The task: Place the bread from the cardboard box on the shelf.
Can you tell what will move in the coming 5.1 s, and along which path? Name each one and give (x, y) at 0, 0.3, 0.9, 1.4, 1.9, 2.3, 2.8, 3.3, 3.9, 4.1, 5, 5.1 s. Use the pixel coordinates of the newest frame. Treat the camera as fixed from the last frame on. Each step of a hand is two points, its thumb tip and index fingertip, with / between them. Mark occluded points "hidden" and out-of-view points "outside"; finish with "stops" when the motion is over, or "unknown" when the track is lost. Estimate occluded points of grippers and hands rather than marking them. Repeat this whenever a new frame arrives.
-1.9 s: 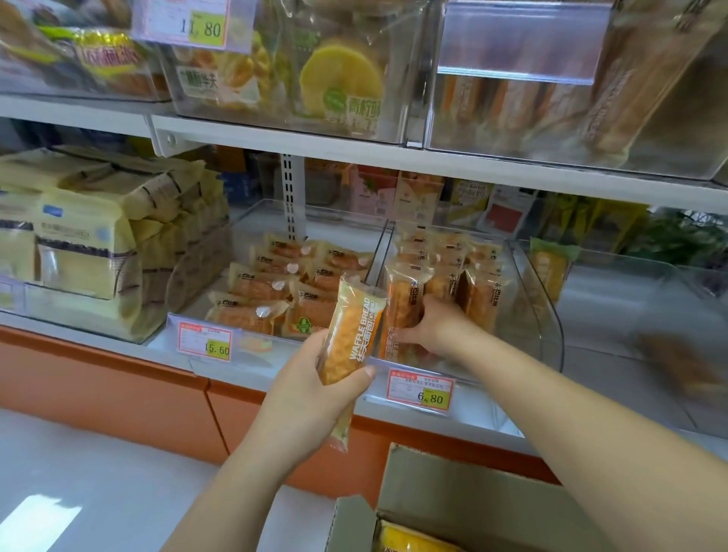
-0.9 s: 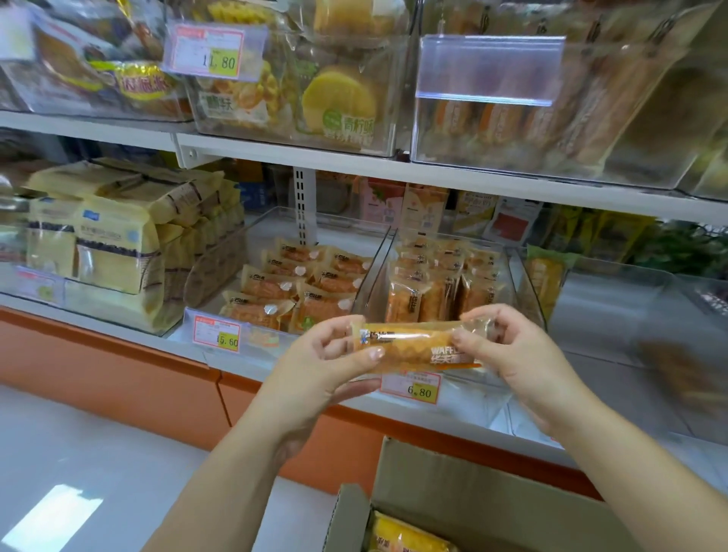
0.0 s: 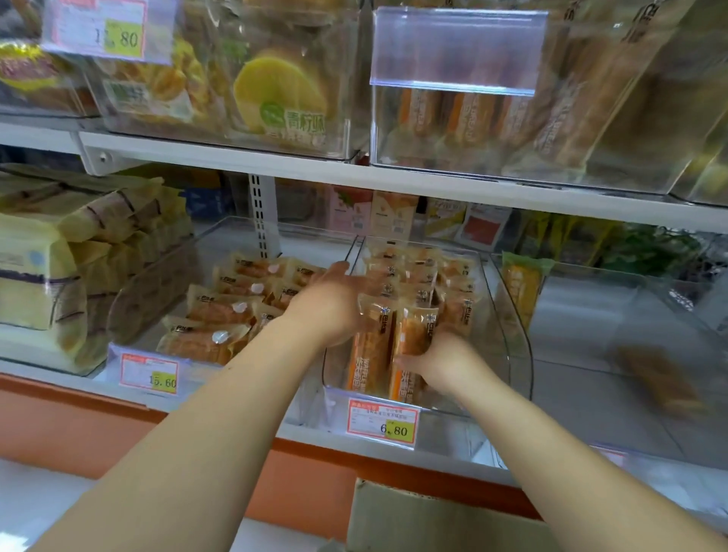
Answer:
wrapped round cake: hidden hidden outside outside outside outside outside outside (219, 307) (243, 326) (272, 378) (272, 378)
wrapped round cake: hidden hidden outside outside outside outside outside outside (132, 457) (115, 447) (125, 421) (141, 408)
left hand: (376, 323)/(382, 281) (361, 317)/(369, 280) (393, 397)/(390, 339) outside outside outside outside outside/(372, 533) (124, 506)/(129, 442) (89, 498)/(92, 433) (115, 462)/(105, 393) (128, 440)/(115, 367)
right hand: (393, 358)/(410, 345) (385, 350)/(410, 332) (442, 380)/(453, 336) outside outside outside outside outside/(497, 544) (229, 333)/(249, 270) (241, 343)/(256, 287) (113, 412)/(105, 360) (129, 433)/(118, 367)

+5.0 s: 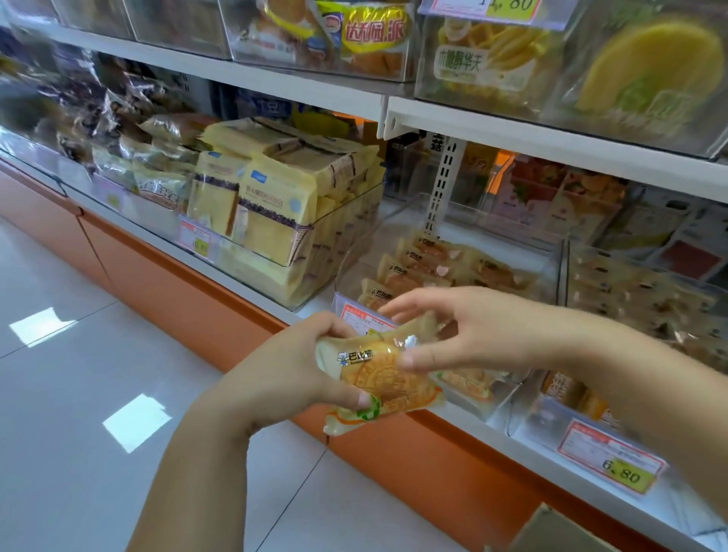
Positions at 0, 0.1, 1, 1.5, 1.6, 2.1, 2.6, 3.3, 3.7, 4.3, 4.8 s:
wrapped round cake: (381, 373) (391, 365) (443, 227) (440, 231) (441, 229) stops
left hand: (373, 407)/(363, 342) (387, 392)/(376, 321) (403, 313)/(358, 258) (404, 317)/(356, 256) (404, 318)/(355, 256) (565, 437)/(548, 354) outside outside outside outside outside
right hand: (395, 366)/(372, 313) (398, 388)/(375, 322) (434, 223)/(453, 203) (434, 224)/(455, 201) (438, 223)/(460, 195) (650, 392)/(645, 334) outside outside outside outside outside

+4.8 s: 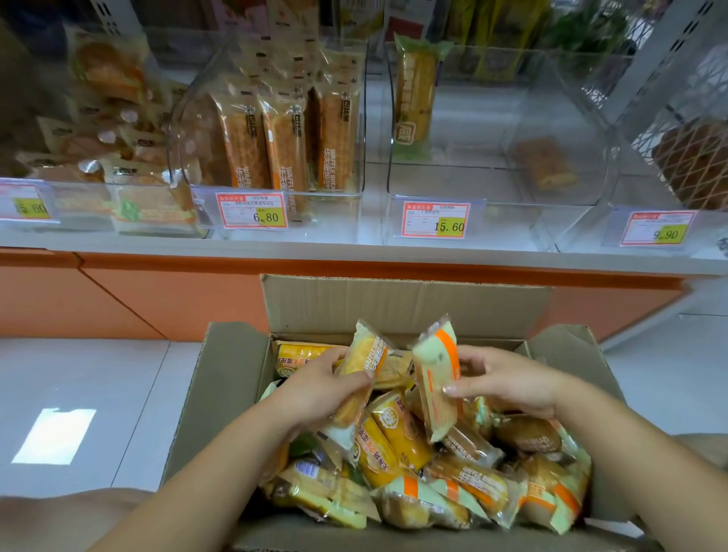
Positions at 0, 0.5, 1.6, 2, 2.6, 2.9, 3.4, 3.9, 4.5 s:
wrapped waffle bread stick: (356, 385) (362, 389) (365, 363) (353, 369) (322, 351) (256, 232) (166, 170) (173, 181) (220, 54)
wrapped waffle bread stick: (437, 379) (442, 371) (440, 366) (420, 387) (402, 338) (370, 172) (326, 142) (324, 152) (328, 164)
left hand: (377, 368)/(369, 351) (386, 410)/(380, 357) (360, 364)/(335, 309) (352, 338)/(353, 336) (337, 299)/(343, 299) (259, 172)/(278, 175) (165, 119)/(177, 108) (171, 128)/(187, 122) (123, 82)/(104, 44)
right hand: (440, 391)/(422, 370) (422, 371)/(405, 368) (408, 377)/(416, 350) (396, 397)/(396, 370) (417, 370)/(401, 316) (392, 195)/(398, 136) (325, 131)/(317, 99) (309, 113)/(302, 69) (218, 41)/outside

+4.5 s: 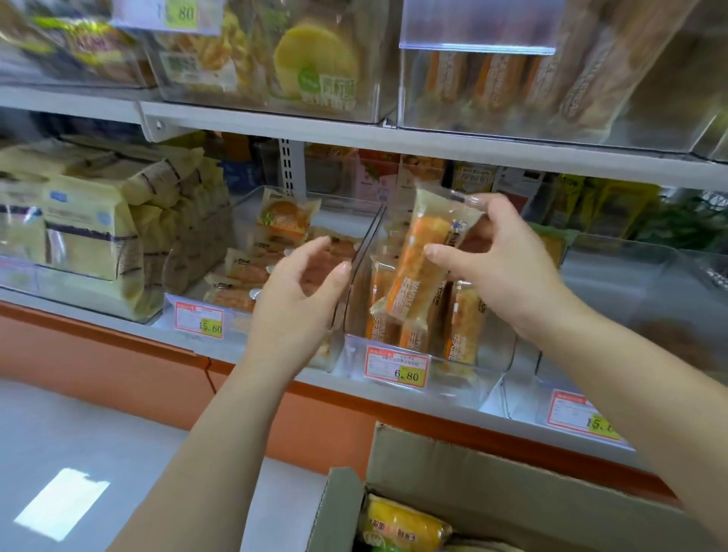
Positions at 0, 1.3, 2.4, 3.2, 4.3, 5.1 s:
wrapped waffle bread stick: (416, 328) (416, 301) (423, 309) (423, 309) (423, 309) hidden
wrapped waffle bread stick: (425, 256) (383, 306) stops
wrapped waffle bread stick: hidden hidden outside outside outside (349, 366)
wrapped waffle bread stick: outside outside outside outside outside (488, 273)
left hand: (342, 264)/(331, 233) (388, 317)/(379, 261) outside outside outside (368, 325)/(365, 323)
right hand: (425, 247)/(451, 208) (407, 316)/(431, 249) outside outside outside (485, 280)/(505, 233)

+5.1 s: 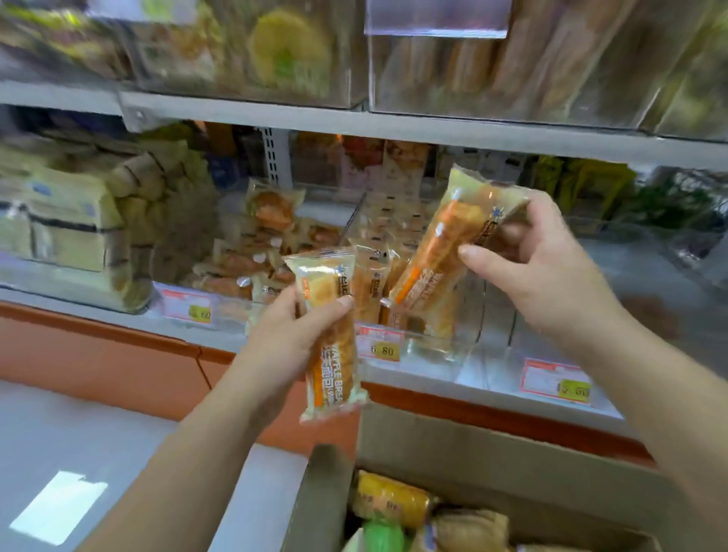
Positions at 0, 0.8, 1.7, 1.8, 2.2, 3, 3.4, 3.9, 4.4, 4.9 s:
wrapped waffle bread stick: (329, 337) (306, 335) (415, 273) (444, 254) (449, 308) (443, 316) stops
wrapped waffle bread stick: (455, 245) (402, 296) (403, 301) stops
yellow wrapped cake: outside outside outside outside outside outside outside outside outside (439, 540)
left hand: (347, 301)/(345, 299) (323, 301)/(324, 298) (441, 224)/(441, 239) (426, 225)/(424, 223) (415, 280)/(418, 252) (452, 359)/(453, 329) outside/(449, 525) outside/(440, 541) outside/(491, 548) outside/(434, 528)
right hand: (455, 254)/(472, 209) (391, 298)/(407, 268) (435, 239)/(433, 211) (462, 227)/(465, 199) (447, 284)/(452, 252) (538, 358)/(533, 336) outside/(518, 517) outside outside/(494, 541) outside

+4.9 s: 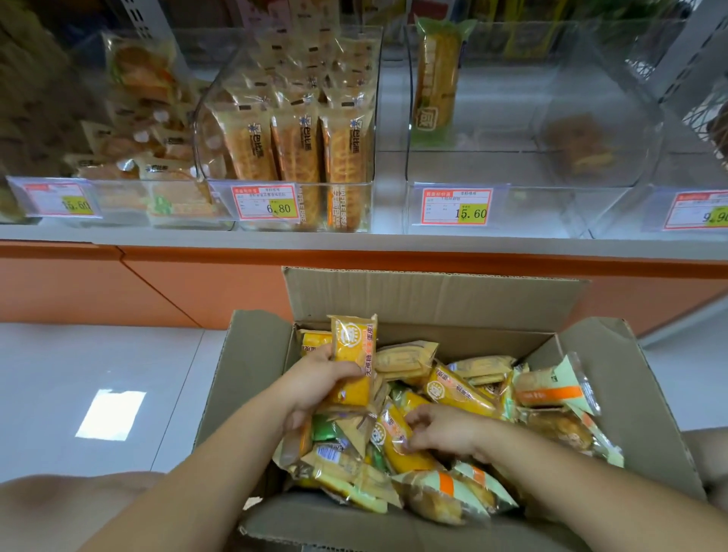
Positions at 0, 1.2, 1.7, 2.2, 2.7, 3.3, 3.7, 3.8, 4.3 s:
yellow wrapped cake: (353, 362) (414, 338) (482, 274) (667, 26) (673, 30) outside outside outside (695, 106)
yellow wrapped cake: (403, 439) (473, 343) (549, 293) outside (646, 124) (644, 133) stops
left hand: (369, 373)/(365, 359) (397, 307)/(424, 315) (487, 264)/(487, 249) (642, 43)/(636, 55) (654, 43)/(624, 60) outside/(677, 12) (719, 29)/outside (681, 65)/(622, 14) (654, 77)/(605, 47)
right hand: (405, 449)/(408, 425) (477, 335)/(456, 327) (541, 273)/(515, 260) outside (630, 110)/(638, 135) outside/(705, 10) outside (714, 97)/(726, 60) (683, 128)/(679, 112)

